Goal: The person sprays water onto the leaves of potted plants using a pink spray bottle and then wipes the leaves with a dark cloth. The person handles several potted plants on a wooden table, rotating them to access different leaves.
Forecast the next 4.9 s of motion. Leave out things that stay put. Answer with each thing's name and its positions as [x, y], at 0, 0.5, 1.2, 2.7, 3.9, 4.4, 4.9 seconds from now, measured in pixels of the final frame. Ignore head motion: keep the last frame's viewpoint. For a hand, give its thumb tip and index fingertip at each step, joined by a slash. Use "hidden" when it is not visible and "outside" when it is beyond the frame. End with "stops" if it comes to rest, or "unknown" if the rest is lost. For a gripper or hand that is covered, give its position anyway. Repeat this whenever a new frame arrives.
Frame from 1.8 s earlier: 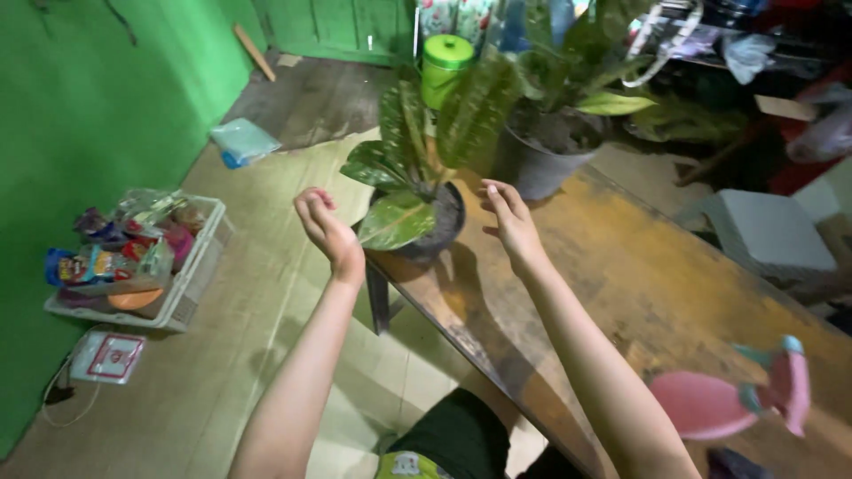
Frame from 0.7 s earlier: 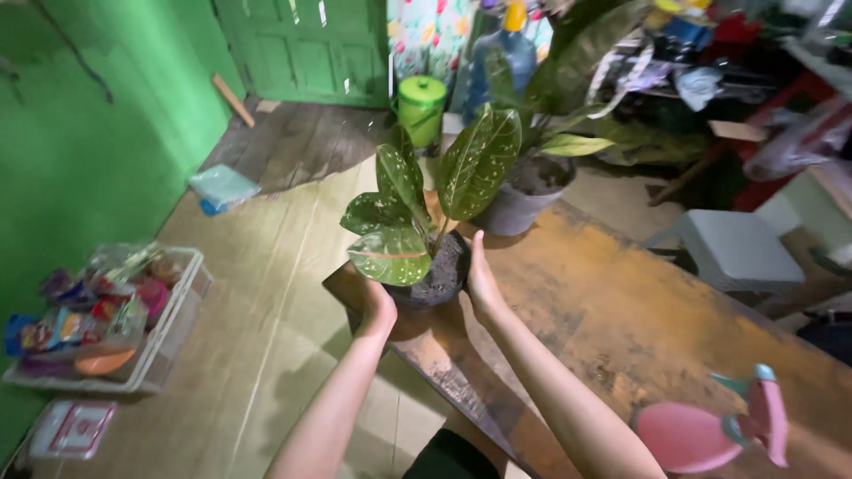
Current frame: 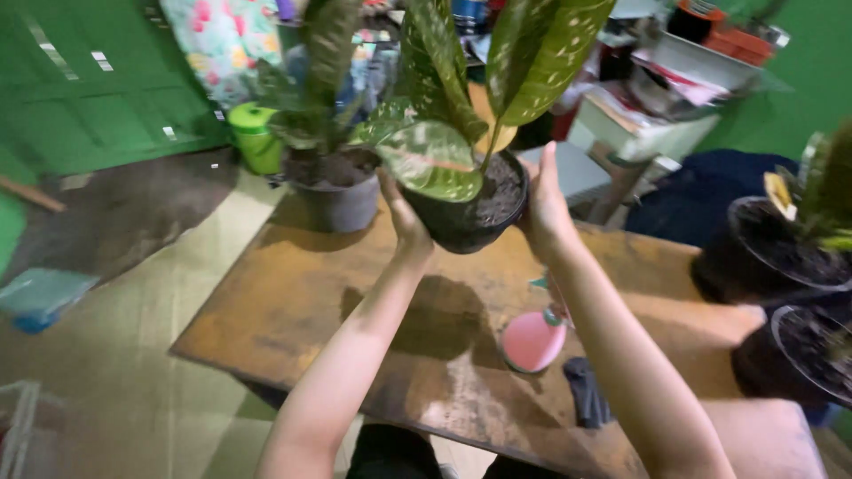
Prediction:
small black pot with speckled-leaf plant: [469, 166] [523, 194] [518, 229] [514, 230] [506, 222] stops
pink spray bottle: [538, 334] [538, 334] [538, 334] [538, 320] [526, 301] stops
left hand: [372, 163]/[406, 148] [452, 174]/[469, 179] [459, 216]/[469, 231] [472, 242]/[462, 236] [452, 167]/[460, 152] [461, 170]/[467, 153] [464, 171]/[473, 155]
right hand: [553, 135]/[500, 148] [590, 187]/[540, 190] [580, 228]/[546, 220] [528, 292]/[543, 260] [515, 250]/[514, 245] [500, 235]/[498, 239] [505, 239]/[501, 246]

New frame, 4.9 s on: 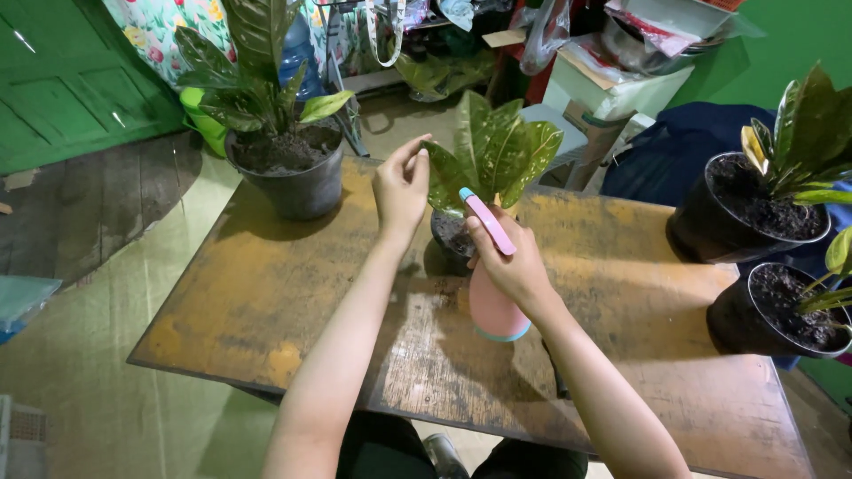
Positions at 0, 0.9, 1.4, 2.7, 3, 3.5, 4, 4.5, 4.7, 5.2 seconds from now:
pink spray bottle: [498, 282] [508, 280] [507, 284] [537, 296] [596, 290] [647, 270] [653, 279] [638, 288] stops
dark cloth: [556, 373] [556, 373] [556, 373] [556, 373] [556, 373] [556, 373] [556, 373] [558, 358] [538, 327] [477, 302]
left hand: [421, 153]/[429, 135] [418, 150]/[422, 133] [416, 150]/[421, 134] [427, 158]/[400, 125] [555, 272]/[562, 257] [628, 299]/[625, 251] [607, 318]/[598, 279] [564, 326]/[557, 322] [533, 300]/[538, 300] [425, 266]/[430, 257]
right hand: [467, 223]/[465, 230] [479, 219]/[481, 233] [485, 225]/[494, 246] [525, 235]/[522, 210] [618, 228]/[604, 213] [673, 239]/[672, 222] [649, 261]/[692, 238] [583, 316]/[590, 307] [528, 344]/[538, 301] [473, 310]/[475, 294]

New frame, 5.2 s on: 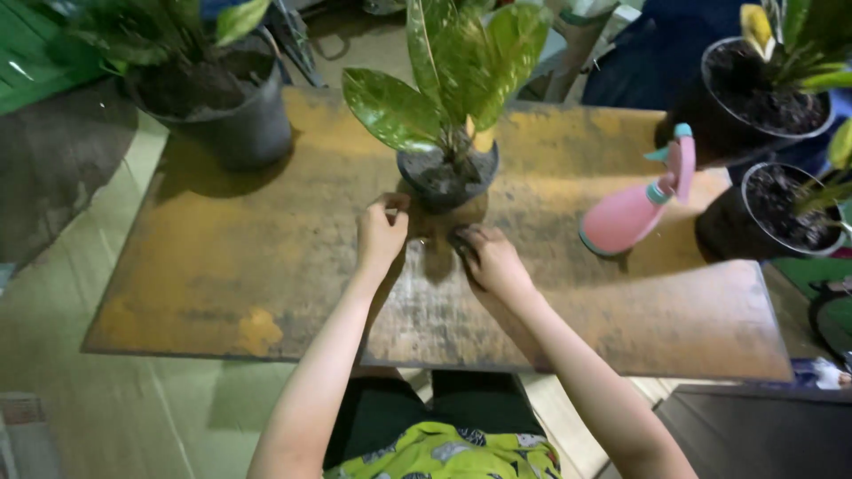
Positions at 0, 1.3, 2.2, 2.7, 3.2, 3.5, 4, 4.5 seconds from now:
dark cloth: [463, 243] [424, 166] [370, 73] [402, 121] [368, 78] [372, 99] [399, 144] [395, 106]
left hand: [402, 212]/[407, 201] [335, 99]/[357, 83] [326, 82]/[387, 51] [314, 85]/[372, 42] [315, 87]/[374, 51] [303, 89]/[370, 40] [306, 96]/[372, 48] [318, 98]/[399, 71]
right hand: [459, 254]/[460, 236] [412, 172]/[397, 156] [370, 73]/[351, 58] [409, 134]/[383, 120] [363, 86]/[351, 62] [376, 104]/[354, 92] [413, 160]/[385, 144] [399, 107]/[380, 88]

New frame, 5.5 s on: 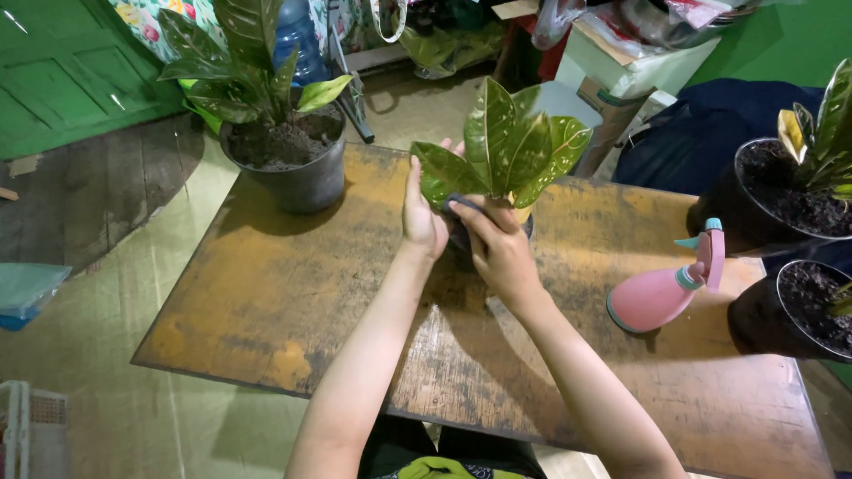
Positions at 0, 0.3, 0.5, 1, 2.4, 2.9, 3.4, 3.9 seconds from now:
dark cloth: [459, 208] [455, 197] [458, 180] [457, 191] [469, 194] [473, 205] [472, 203] [462, 182]
left hand: [411, 156]/[449, 137] [431, 175]/[461, 166] [430, 172]/[455, 160] [426, 169]/[464, 156] [436, 181]/[469, 171] [434, 179]/[464, 172] [412, 170]/[459, 156] [405, 163]/[448, 147]
right hand: [468, 221]/[450, 207] [463, 209]/[449, 196] [462, 191]/[450, 176] [462, 203]/[447, 191] [476, 204]/[465, 192] [480, 223]/[471, 212] [482, 220]/[466, 207] [456, 204]/[456, 180]

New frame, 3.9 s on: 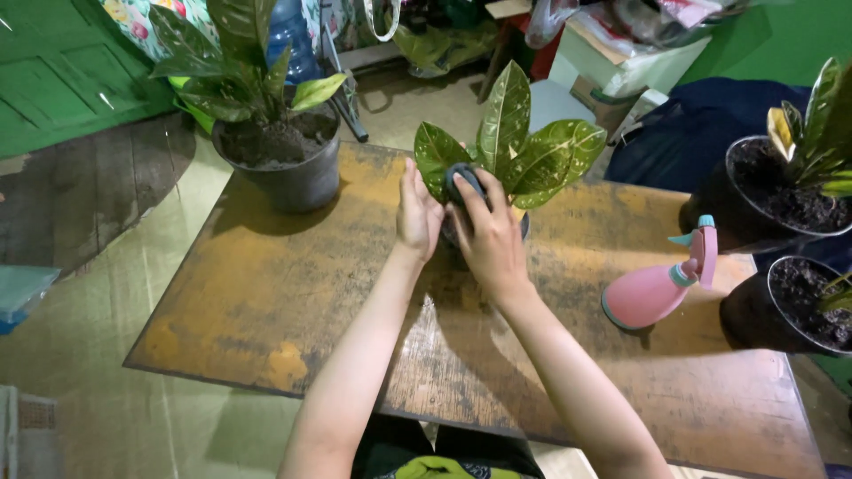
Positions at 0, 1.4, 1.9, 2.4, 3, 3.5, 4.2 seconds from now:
dark cloth: [461, 181] [430, 168] [420, 142] [436, 138] [422, 139] [432, 145] [453, 144]
left hand: [403, 161]/[446, 145] [374, 165]/[432, 138] [372, 155]/[426, 125] [430, 164]/[422, 131] [437, 173]/[427, 132] [437, 176]/[429, 140] [431, 172]/[432, 149]
right hand: [455, 203]/[455, 178] [447, 193]/[420, 165] [423, 149]/[409, 144] [442, 152]/[421, 128] [424, 150]/[413, 136] [442, 157]/[418, 137] [456, 158]/[445, 140]

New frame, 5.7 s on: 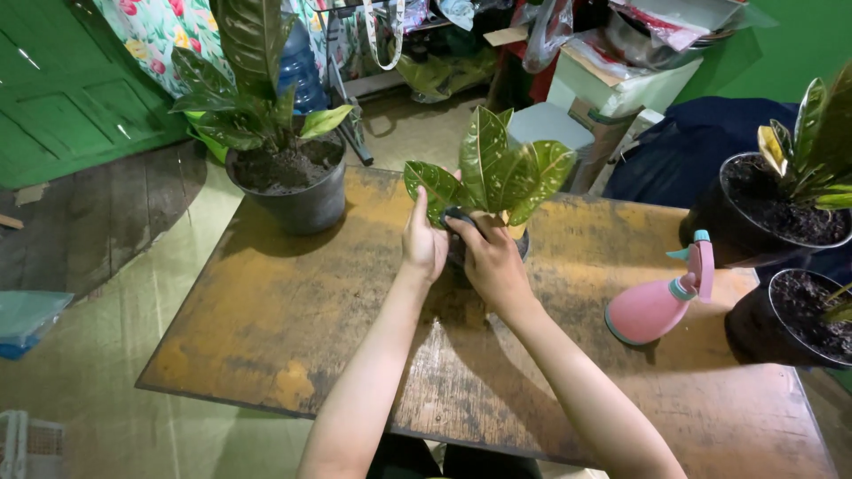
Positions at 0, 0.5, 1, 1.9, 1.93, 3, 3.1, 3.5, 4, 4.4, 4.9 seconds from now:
small black pot with speckled-leaf plant: [495, 202] [495, 202] [495, 202] [484, 223] stops
pink spray bottle: [656, 305] [656, 305] [656, 305] [656, 305] [656, 305] [656, 305] [656, 305] [656, 305] [656, 305] [680, 289] [678, 293]
dark cloth: [457, 218] [481, 272] [510, 290] [518, 296] [520, 295] [556, 274] [566, 283] [577, 341] [601, 345] [607, 358] [607, 358]
left hand: [418, 189]/[443, 175] [395, 192]/[417, 169] [427, 262]/[429, 260] [436, 233]/[433, 224] [437, 234]/[433, 225] [481, 296]/[433, 277] [481, 324]/[466, 316] [576, 338]/[565, 310] [598, 319]/[608, 302] [659, 327]/[653, 268] [650, 328]/[656, 271]
right hand: [470, 236]/[447, 220] [474, 275]/[458, 267] [512, 288]/[500, 280] [503, 269]/[522, 243] [503, 269]/[521, 242] [546, 232]/[549, 230] [565, 244]/[562, 245] [584, 321]/[577, 302] [665, 295]/[715, 279] [657, 270]/[703, 246] [666, 274]/[689, 240]

